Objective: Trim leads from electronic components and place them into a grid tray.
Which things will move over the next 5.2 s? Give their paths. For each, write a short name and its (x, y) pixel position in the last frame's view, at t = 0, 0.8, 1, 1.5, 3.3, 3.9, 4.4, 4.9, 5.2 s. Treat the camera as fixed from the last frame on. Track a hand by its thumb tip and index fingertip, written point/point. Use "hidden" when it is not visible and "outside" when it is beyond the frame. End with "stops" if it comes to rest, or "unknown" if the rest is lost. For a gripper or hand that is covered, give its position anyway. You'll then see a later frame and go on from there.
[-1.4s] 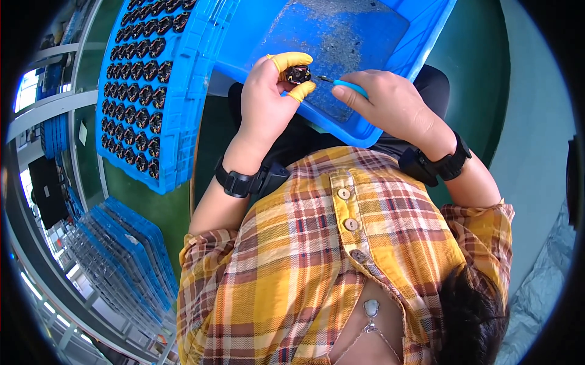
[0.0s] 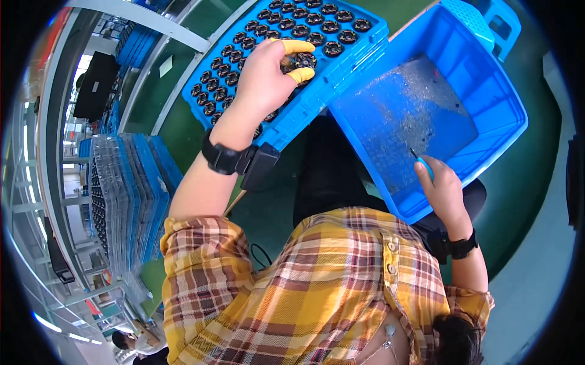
blue-handled flush cutters: (422, 164) (423, 161) (423, 158) (425, 158) (431, 127) (433, 144) (411, 154) stops
round black electronic component: (301, 62) (316, 60) stops
round black electronic component: hidden hidden hidden (307, 52) (368, 57) (395, 122) (383, 134) (383, 139) (383, 140)
left hand: (306, 73)/(307, 49) (304, 64)/(311, 45) (308, 68)/(319, 49) (311, 68)/(317, 50) (375, 73)/(370, 50) (404, 136)/(401, 115) (385, 148)/(391, 125) (383, 149)/(396, 131) (383, 151)/(396, 132)
right hand: (417, 165)/(424, 159) (418, 163)/(423, 156) (417, 161)/(423, 154) (419, 161)/(424, 153) (430, 129)/(426, 131) (432, 154)/(433, 149) (403, 163)/(415, 151) (402, 164)/(422, 160) (403, 165)/(423, 161)

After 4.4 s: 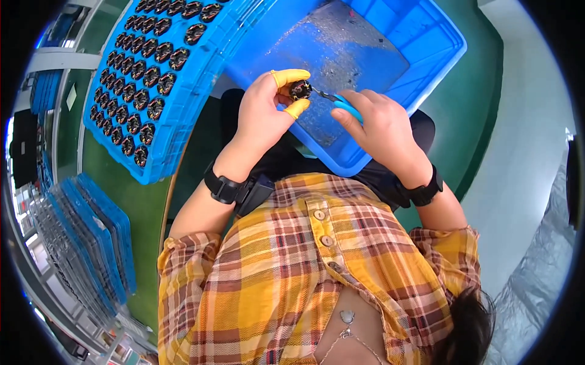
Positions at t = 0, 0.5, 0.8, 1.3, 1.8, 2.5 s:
blue-handled flush cutters: (340, 102) (337, 102) (339, 103) (341, 103) (341, 106) (358, 76)
round black electronic component: (300, 89) (300, 96) (301, 97) (304, 97) (310, 100) (321, 70)
left hand: (307, 104)/(307, 77) (305, 106)/(315, 81) (306, 109)/(315, 83) (308, 107)/(317, 87) (313, 112)/(319, 93) (336, 85)/(328, 65)
right hand: (333, 116)/(345, 98) (332, 117)/(355, 106) (334, 118)/(357, 107) (337, 118)/(361, 107) (336, 116)/(357, 111) (356, 78)/(357, 83)

